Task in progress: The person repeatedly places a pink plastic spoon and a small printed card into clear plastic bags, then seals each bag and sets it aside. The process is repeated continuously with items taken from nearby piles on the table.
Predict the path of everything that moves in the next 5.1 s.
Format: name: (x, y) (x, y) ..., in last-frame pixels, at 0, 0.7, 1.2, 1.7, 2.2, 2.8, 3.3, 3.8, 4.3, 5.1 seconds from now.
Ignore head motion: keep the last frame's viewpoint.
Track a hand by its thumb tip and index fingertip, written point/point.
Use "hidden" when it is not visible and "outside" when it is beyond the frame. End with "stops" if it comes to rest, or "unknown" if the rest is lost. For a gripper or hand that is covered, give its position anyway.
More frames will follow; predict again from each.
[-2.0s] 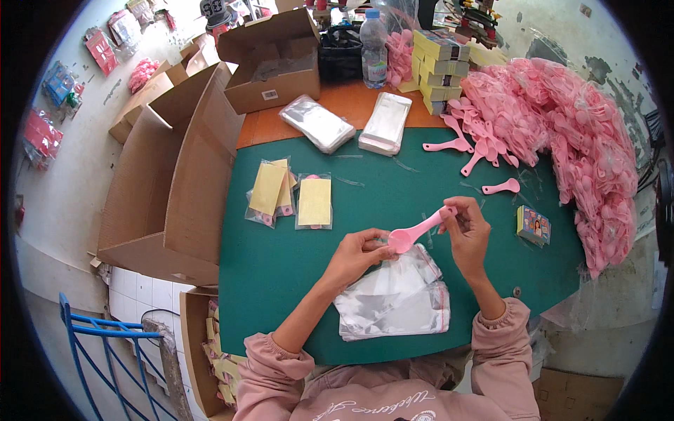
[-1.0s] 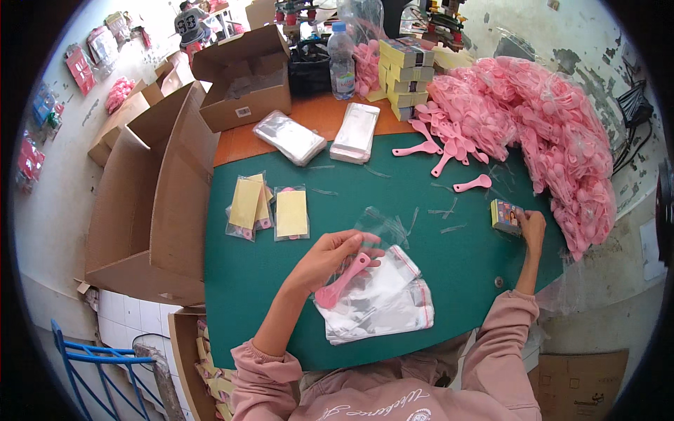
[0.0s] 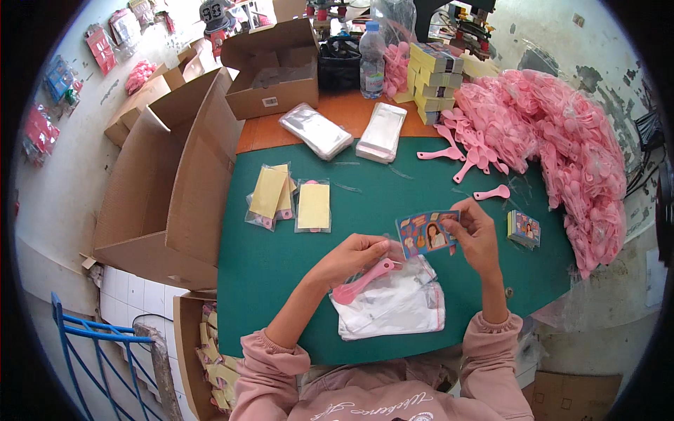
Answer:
pink plastic spoon: (361, 282) (361, 283) (361, 285) (365, 295) (379, 258) hidden hidden hidden hidden hidden
clear plastic bag: (371, 268) (371, 269) (374, 274) (376, 283) (386, 254) (382, 217) (382, 226) stops
printed card with yellow back: (429, 233) (428, 224) (422, 251) (384, 277) (386, 249) (381, 210) (380, 220) stops
left hand: (389, 243)/(400, 252) (389, 242)/(400, 254) (392, 251)/(400, 261) (399, 262)/(404, 252) (363, 263)/(377, 227) (358, 231)/(353, 222) (367, 249)/(368, 233) (369, 254)/(366, 235) (373, 257)/(364, 229) (368, 254)/(354, 227)
right hand: (445, 220)/(448, 218) (445, 215)/(448, 213) (434, 238)/(438, 233) (401, 268)/(409, 255) (413, 250)/(420, 250) (392, 255)/(389, 235) (381, 280)/(381, 266) (377, 281)/(379, 270) (385, 273)/(387, 264) (378, 279)/(380, 269)

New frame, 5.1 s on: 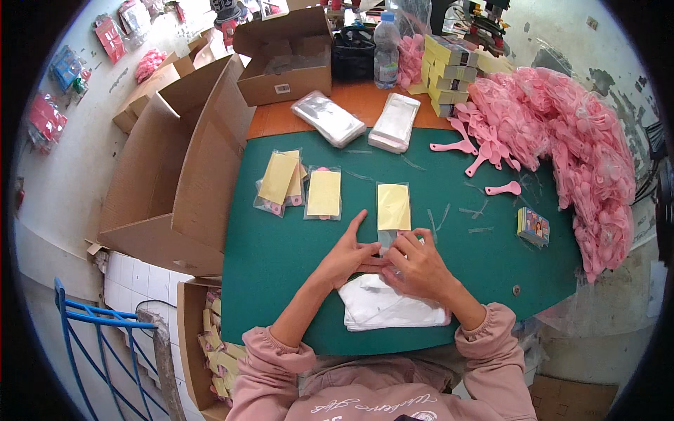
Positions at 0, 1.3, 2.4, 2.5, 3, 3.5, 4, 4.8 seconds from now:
clear plastic bag: (394, 214) (388, 214) (386, 208) (387, 206) (386, 208) (384, 211) (384, 214) (326, 184)
printed card with yellow back: (394, 207) (388, 207) (387, 201) (388, 200) (386, 203) (384, 208) (383, 211) (328, 179)
left hand: (378, 244)/(365, 217) (379, 245)/(366, 213) (381, 240)/(378, 213) (381, 239)/(384, 220) (375, 245)/(378, 228) (380, 243)/(375, 239) (374, 243)/(366, 239) (366, 232)/(361, 222)
right hand: (387, 270)/(389, 260) (460, 221)/(462, 220) (475, 204)/(478, 172) (429, 238)/(427, 203) (408, 239)/(406, 232) (406, 235)/(406, 238) (405, 232)/(410, 231) (497, 197)/(491, 187)

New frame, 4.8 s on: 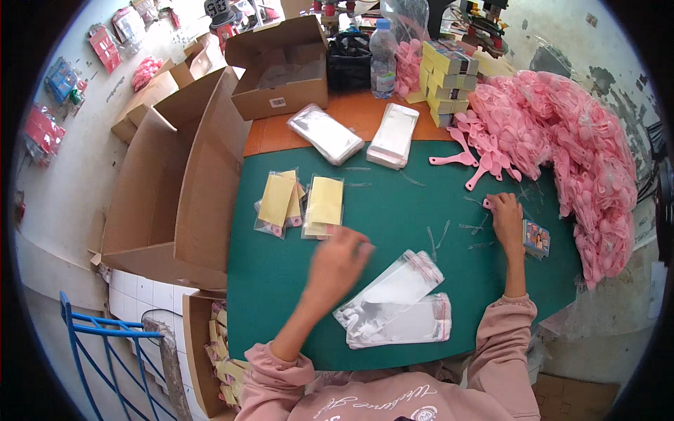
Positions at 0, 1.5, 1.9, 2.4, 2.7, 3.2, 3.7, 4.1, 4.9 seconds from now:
pink plastic spoon: (495, 203) (419, 240) (420, 242) (404, 251) (386, 269) (375, 271) (376, 269) (376, 272) (378, 275)
clear plastic bag: (379, 289) (374, 290) (375, 288) (380, 276) (394, 260) (390, 252) (387, 256) (385, 259) (390, 264)
printed card with yellow back: (537, 237) (537, 237) (537, 237) (537, 237) (537, 237) (533, 236) (441, 217) (443, 221) (435, 245)
left hand: (364, 251)/(359, 241) (389, 262)/(384, 239) (390, 260)/(386, 236) (400, 243)/(407, 243) (401, 228)/(407, 235) (395, 228)/(403, 237) (398, 230)/(404, 238) (404, 233)/(407, 241) (409, 241)/(412, 244)
right hand: (496, 208)/(490, 197) (446, 228)/(450, 218) (444, 228)/(448, 217) (421, 234)/(429, 216) (436, 242)/(423, 232) (546, 235)/(552, 234) (466, 208)/(466, 205) (461, 210)/(462, 209) (442, 236)/(447, 229)

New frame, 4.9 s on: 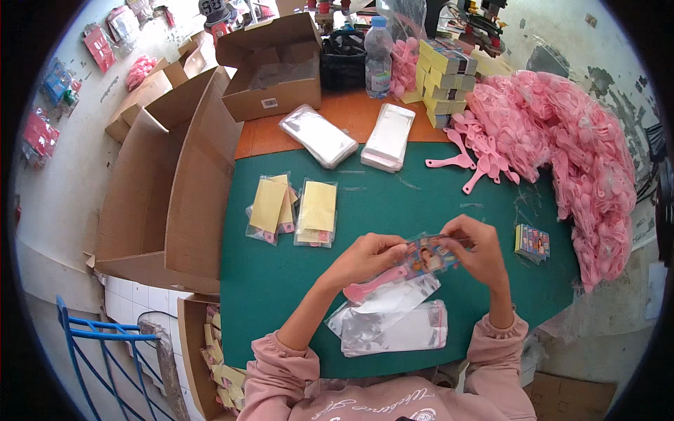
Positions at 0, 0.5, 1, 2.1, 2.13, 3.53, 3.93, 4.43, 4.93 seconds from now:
pink plastic spoon: (374, 283) (397, 279) (416, 242) hidden hidden hidden hidden hidden hidden
clear plastic bag: (385, 270) (407, 270) (423, 235) (381, 240) (380, 241) (383, 241) (377, 242) (342, 221) (314, 203)
printed card with yellow back: (432, 254) (412, 263) (416, 230) (379, 231) (379, 231) (382, 233) (376, 236) (341, 215) (315, 197)
clear plastic bag: hidden hidden hidden hidden hidden hidden hidden (363, 290) (375, 279)
left hand: (406, 247)/(408, 249) (392, 261)/(395, 225) (384, 253)/(385, 214) (376, 277)/(362, 240) (377, 277)/(363, 240) (375, 272)/(371, 267) (370, 267)/(366, 262) (338, 252)/(338, 230) (381, 275)/(379, 250)
right hand: (439, 243)/(444, 236) (419, 261)/(428, 254) (431, 236)/(435, 230) (385, 295)/(389, 289) (388, 296)/(393, 290) (401, 268)/(405, 265) (402, 263)/(405, 255) (444, 216)/(437, 205) (473, 198)/(466, 186)

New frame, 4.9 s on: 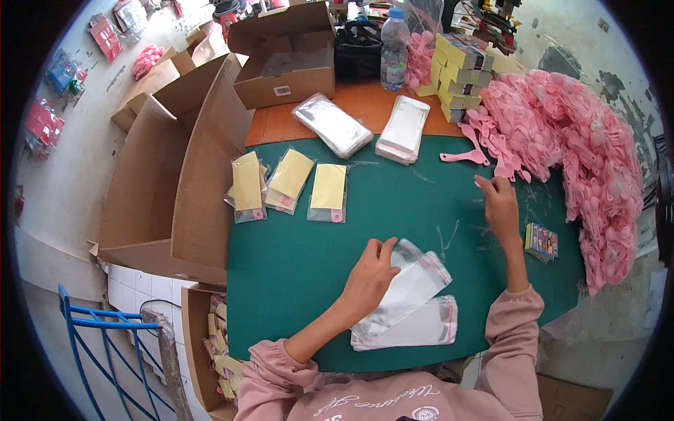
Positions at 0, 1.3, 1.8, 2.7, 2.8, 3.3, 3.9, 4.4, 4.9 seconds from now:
pink plastic spoon: (493, 177) (408, 254) (363, 284) (365, 288) (364, 287) (363, 286) (371, 301) (400, 255) hidden
clear plastic bag: (388, 272) (391, 276) (379, 265) (378, 271) (376, 272) (376, 272) (382, 289) (405, 248) (392, 219)
printed card with yellow back: (543, 241) (543, 241) (541, 242) (448, 228) (431, 247) (433, 243) (393, 282) (400, 242) (389, 206)
left hand: (393, 268)/(393, 243) (393, 258)/(401, 266) (390, 245)/(404, 251) (397, 249)/(408, 257) (395, 249)/(405, 257) (395, 247)/(404, 256) (398, 268)/(395, 230) (378, 252)/(376, 215) (378, 250)/(365, 226)
right hand: (486, 195)/(480, 183) (432, 242)/(434, 227) (551, 232)/(558, 230) (469, 222)/(471, 218) (456, 230)/(457, 226) (451, 229)/(456, 226) (407, 273)/(413, 264) (423, 244)/(427, 242) (405, 268)/(400, 247)

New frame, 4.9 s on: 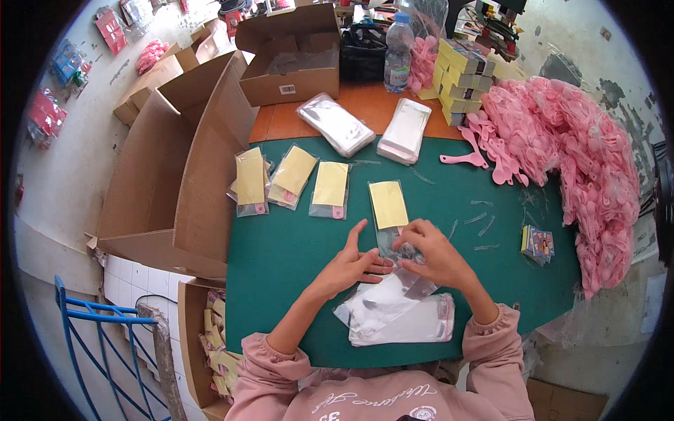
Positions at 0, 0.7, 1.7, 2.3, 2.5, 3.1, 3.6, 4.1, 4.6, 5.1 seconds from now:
clear plastic bag: (391, 217) (388, 220) (393, 221) (389, 225) (387, 225) (336, 194) stops
printed card with yellow back: (389, 204) (388, 212) (392, 211) (388, 220) (388, 219) (340, 191) stops
pink plastic spoon: (463, 159) (463, 159) (463, 159) (463, 159) (463, 159) (466, 160) (438, 242) (435, 237) (427, 244) (420, 253)
left hand: (376, 247)/(364, 224) (376, 254)/(362, 220) (376, 253)/(377, 241) (381, 254)/(373, 251) (378, 249)/(371, 245) (329, 221)/(326, 199) (391, 264)/(393, 255) (395, 262)/(392, 253) (396, 260)/(395, 246) (397, 257)/(398, 257)
right hand: (403, 266)/(398, 244) (394, 277)/(396, 272) (410, 249)/(414, 237) (409, 241)/(414, 240) (408, 242)/(410, 236) (454, 168)/(447, 154) (449, 224)/(449, 216) (455, 219)/(456, 214) (446, 227)/(448, 220) (435, 230)/(445, 218)

